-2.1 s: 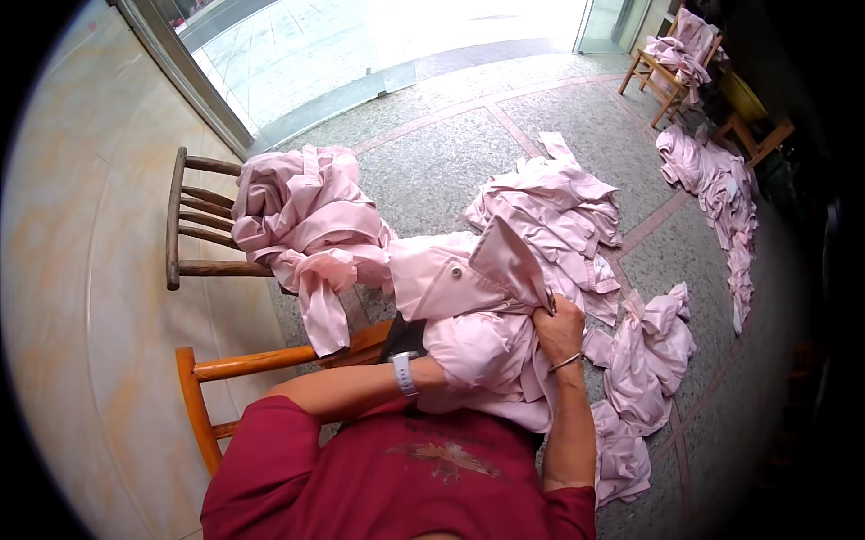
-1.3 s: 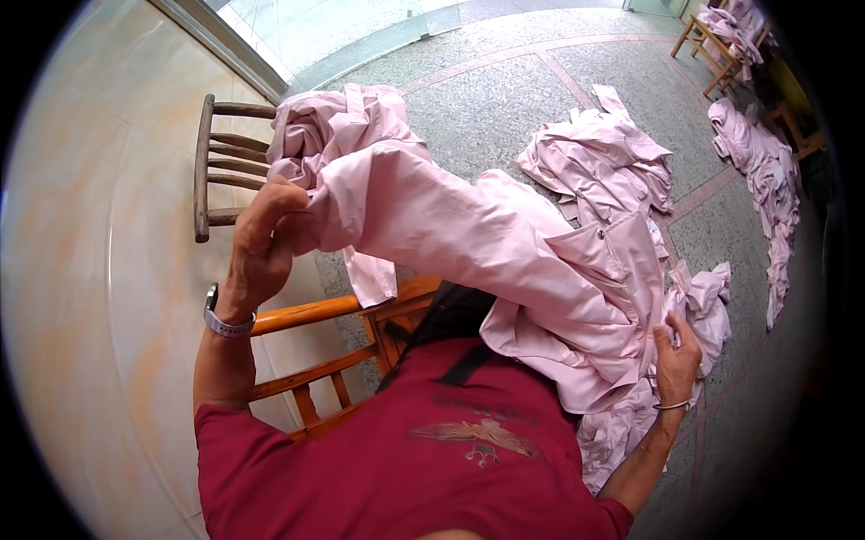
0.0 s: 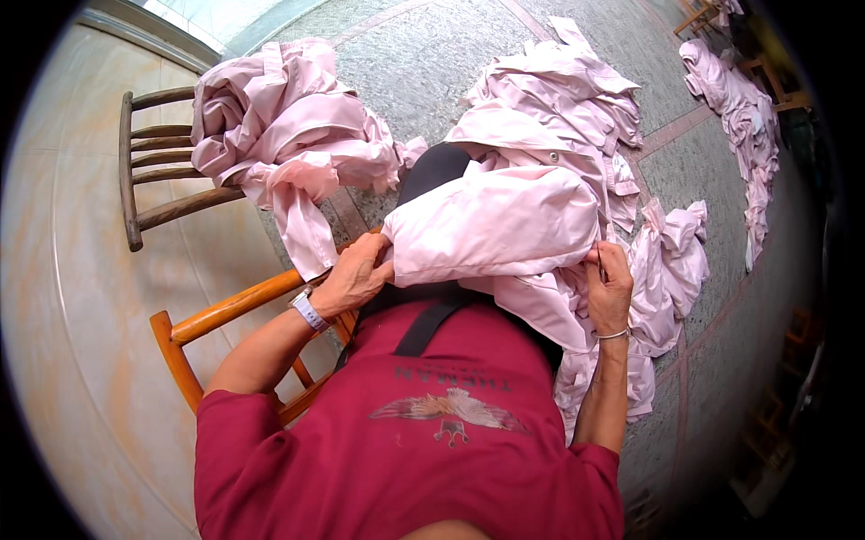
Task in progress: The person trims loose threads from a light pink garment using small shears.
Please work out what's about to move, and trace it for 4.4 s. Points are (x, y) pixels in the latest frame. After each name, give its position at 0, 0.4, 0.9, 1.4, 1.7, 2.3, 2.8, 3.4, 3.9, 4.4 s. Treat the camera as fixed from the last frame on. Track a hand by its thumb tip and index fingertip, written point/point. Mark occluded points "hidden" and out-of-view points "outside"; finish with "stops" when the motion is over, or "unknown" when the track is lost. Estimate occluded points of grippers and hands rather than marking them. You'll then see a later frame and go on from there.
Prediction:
light pink jacket: (534, 220) (524, 217) (526, 220) (507, 212) (535, 183) (559, 246) (548, 263) (531, 262) (535, 248) (499, 227)
small thread shears: (600, 265) (602, 265) (558, 280) (506, 160) (583, 137) (671, 315) (635, 322) (575, 321) (596, 318) (470, 281)
left hand: (390, 262)/(387, 246) (394, 259)/(387, 255) (327, 256)/(330, 235) (330, 319)/(345, 303) (292, 266)/(292, 252) (226, 224)/(228, 213) (234, 214)/(236, 206) (233, 210)/(238, 202) (263, 209)/(267, 201) (308, 198)/(312, 193)
right hand: (591, 258)/(590, 254) (587, 261)/(588, 258) (551, 279)/(552, 270) (524, 166)/(536, 154) (598, 141)/(597, 141) (661, 301)/(661, 308) (624, 316)/(633, 325) (576, 320)/(580, 311) (600, 320)/(602, 305) (471, 279)/(466, 255)

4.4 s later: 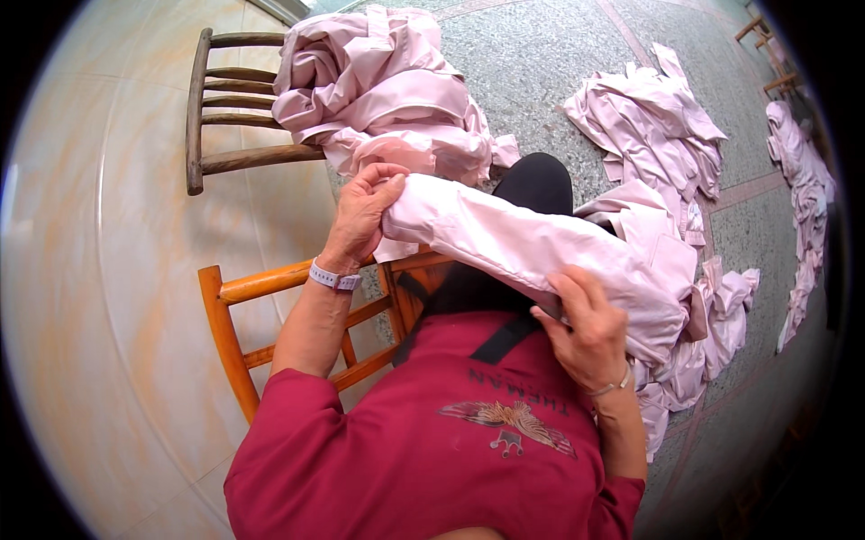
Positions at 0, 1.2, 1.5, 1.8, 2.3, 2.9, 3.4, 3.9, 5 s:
light pink jacket: (595, 263) (599, 275) (596, 273) (599, 259) (605, 259) (620, 257) (631, 246) (632, 252) (634, 255)
small thread shears: (554, 310) (539, 325) (543, 323) (558, 308) (566, 299) (550, 265) (579, 234) (580, 236) (585, 230)
left hand: (400, 178)/(405, 173) (425, 228)/(437, 228) (419, 231)/(430, 234) (426, 205)/(434, 190) (510, 302)/(513, 302) (520, 269)/(525, 258) (514, 264)/(521, 253) (523, 258)/(527, 261) (528, 269)/(529, 260)
right hand: (554, 307)/(559, 284) (544, 328)/(544, 319) (550, 320)/(551, 318) (562, 306)/(563, 299) (555, 295)/(568, 291) (533, 277)/(540, 269) (560, 239)/(562, 251) (558, 243)/(560, 251) (574, 236)/(574, 231)

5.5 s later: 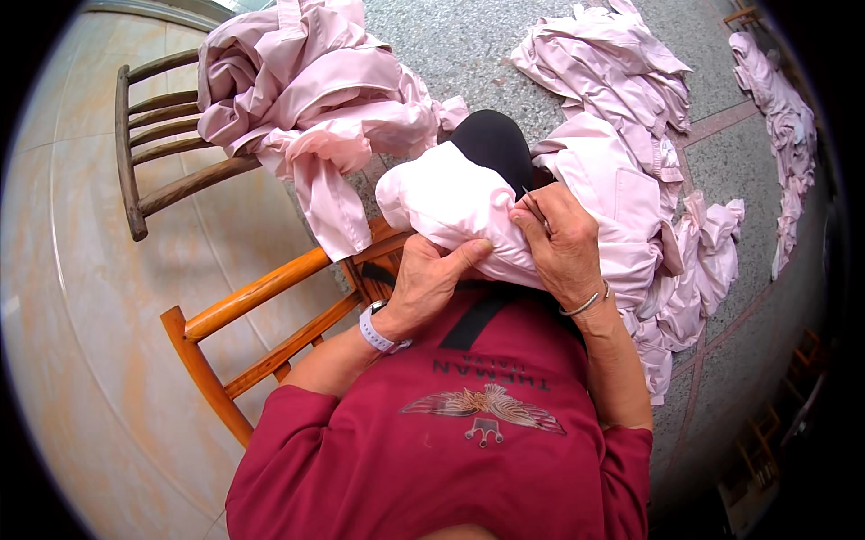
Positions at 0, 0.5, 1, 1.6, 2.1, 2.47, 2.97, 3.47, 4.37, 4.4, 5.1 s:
light pink jacket: (605, 216) (600, 219) (601, 222) (575, 223) (593, 218) (591, 221) (588, 222) (590, 214) (568, 206) stops
small thread shears: (534, 208) (523, 200) (519, 208) (528, 262) (517, 213) (517, 205) (512, 207) (524, 213) (527, 262) stops
left hand: (484, 246)/(486, 233) (484, 257)/(488, 244) (486, 246)/(492, 230) (488, 252)/(497, 237) (488, 250)/(494, 232) (480, 243)/(478, 220) (479, 242)/(479, 223) (485, 249)/(491, 223) (494, 250)/(504, 232) (495, 250)/(504, 233) (498, 255)/(505, 241)
right hand: (521, 213)/(528, 206) (517, 206)/(529, 205) (507, 214)/(516, 215) (530, 276)/(535, 266) (506, 228)/(515, 232) (500, 218)/(514, 232) (494, 221)/(497, 234) (496, 228)/(514, 222) (536, 277)/(530, 255) stops

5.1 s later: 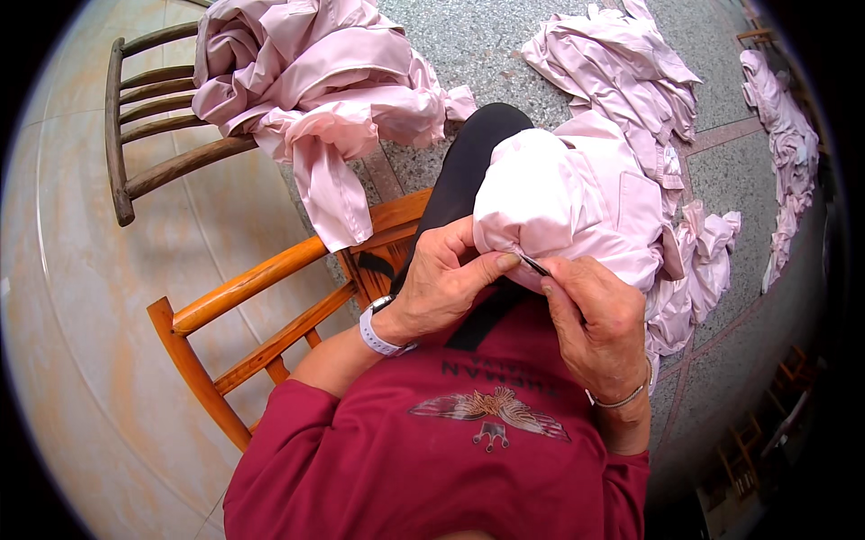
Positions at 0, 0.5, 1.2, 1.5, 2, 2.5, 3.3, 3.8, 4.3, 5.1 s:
light pink jacket: (588, 213) (587, 213) (588, 215) (589, 216) (601, 220) (606, 214) (604, 214) (610, 210) (613, 209) (618, 208)
small thread shears: (539, 267) (536, 266) (533, 261) (526, 257) (528, 260) (561, 237) (551, 234) (556, 212) (568, 213) (574, 191)
left hand: (513, 259)/(520, 244) (513, 260)/(519, 245) (511, 257)/(519, 243) (510, 252)/(516, 241) (518, 265)/(525, 244) (509, 260)/(514, 229) (509, 265)/(511, 234) (506, 269)/(509, 238) (511, 269)/(514, 243) (502, 249)/(480, 211)
right hand: (553, 282)/(551, 264) (549, 279)/(547, 262) (541, 272)/(540, 260) (536, 266)/(533, 256) (536, 258)/(539, 276) (533, 248)/(535, 232) (527, 248)/(539, 244) (531, 232)/(539, 227) (547, 212)/(563, 215) (547, 199)/(560, 207)

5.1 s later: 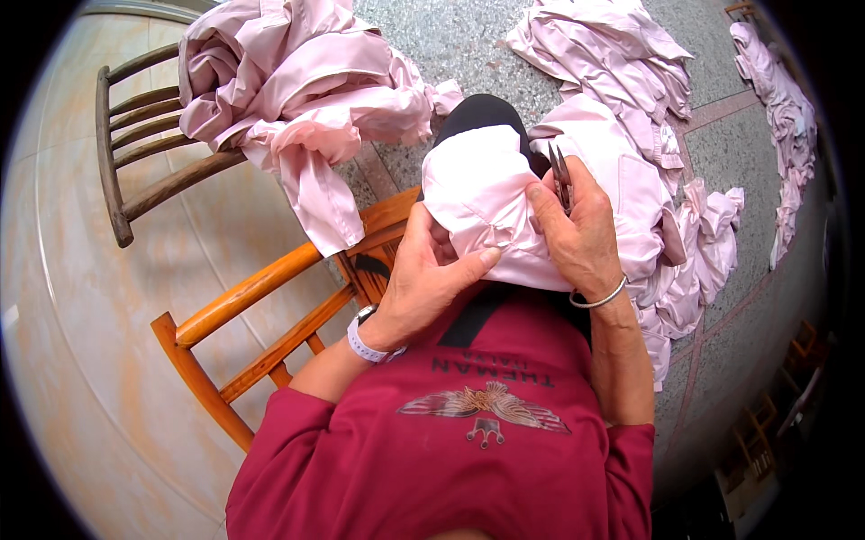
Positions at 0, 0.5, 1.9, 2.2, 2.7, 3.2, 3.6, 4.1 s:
light pink jacket: (608, 192) (612, 195) (576, 214) (575, 213) (573, 210) stops
small thread shears: (561, 177) (548, 174) (519, 269) (513, 265) (513, 264) (514, 265) (511, 264) (501, 263)
left hand: (488, 242)/(465, 205) (481, 257)/(492, 243) (483, 259)/(482, 254) (479, 257)/(478, 253) stops
right hand: (533, 188)/(547, 195) (523, 185)/(539, 190) (533, 284)/(547, 289) (522, 280)/(538, 284) (521, 279)/(521, 273) (524, 283)/(516, 269) (519, 277)/(514, 268) (512, 264)/(519, 271)

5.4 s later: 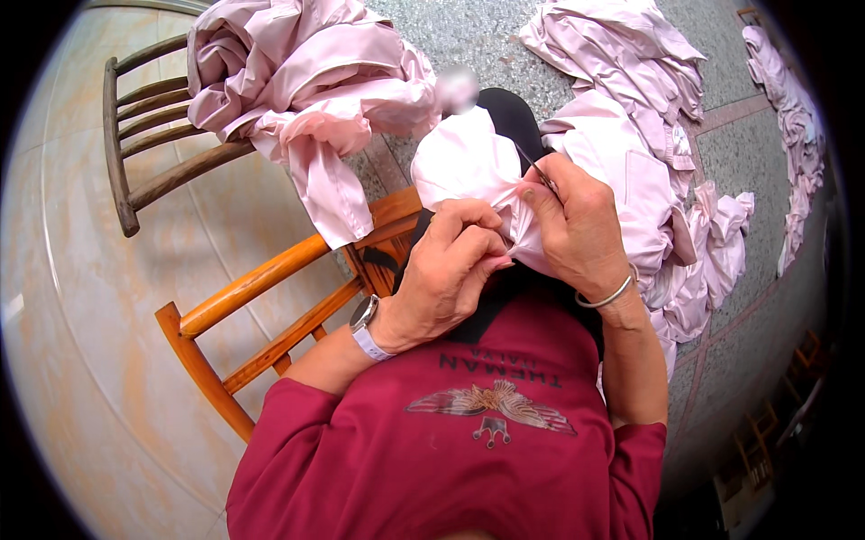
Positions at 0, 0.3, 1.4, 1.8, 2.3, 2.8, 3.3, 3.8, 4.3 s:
light pink jacket: (615, 189) (586, 209) (586, 209) (592, 197) (602, 173) (587, 207) (586, 207) (584, 206) (584, 188)
small thread shears: (543, 177) (528, 262) (516, 265) (532, 229) (558, 195) (555, 262) (546, 263) (540, 261) (590, 228)
left hand: (505, 259)/(499, 249) (503, 265)/(496, 256) (500, 273)/(497, 258) (500, 272)/(502, 260) (519, 268)/(514, 243) (517, 262)/(521, 251) (516, 268)/(521, 255) (510, 270)/(522, 257) (513, 275)/(525, 264)
right hand: (529, 187)/(536, 186) (562, 255)/(556, 276) (527, 266)/(538, 284) (511, 245)/(520, 247) (539, 202)/(548, 207) (577, 252)/(570, 286) (565, 258)/(568, 288) (555, 259)/(562, 281) (552, 248)/(567, 230)

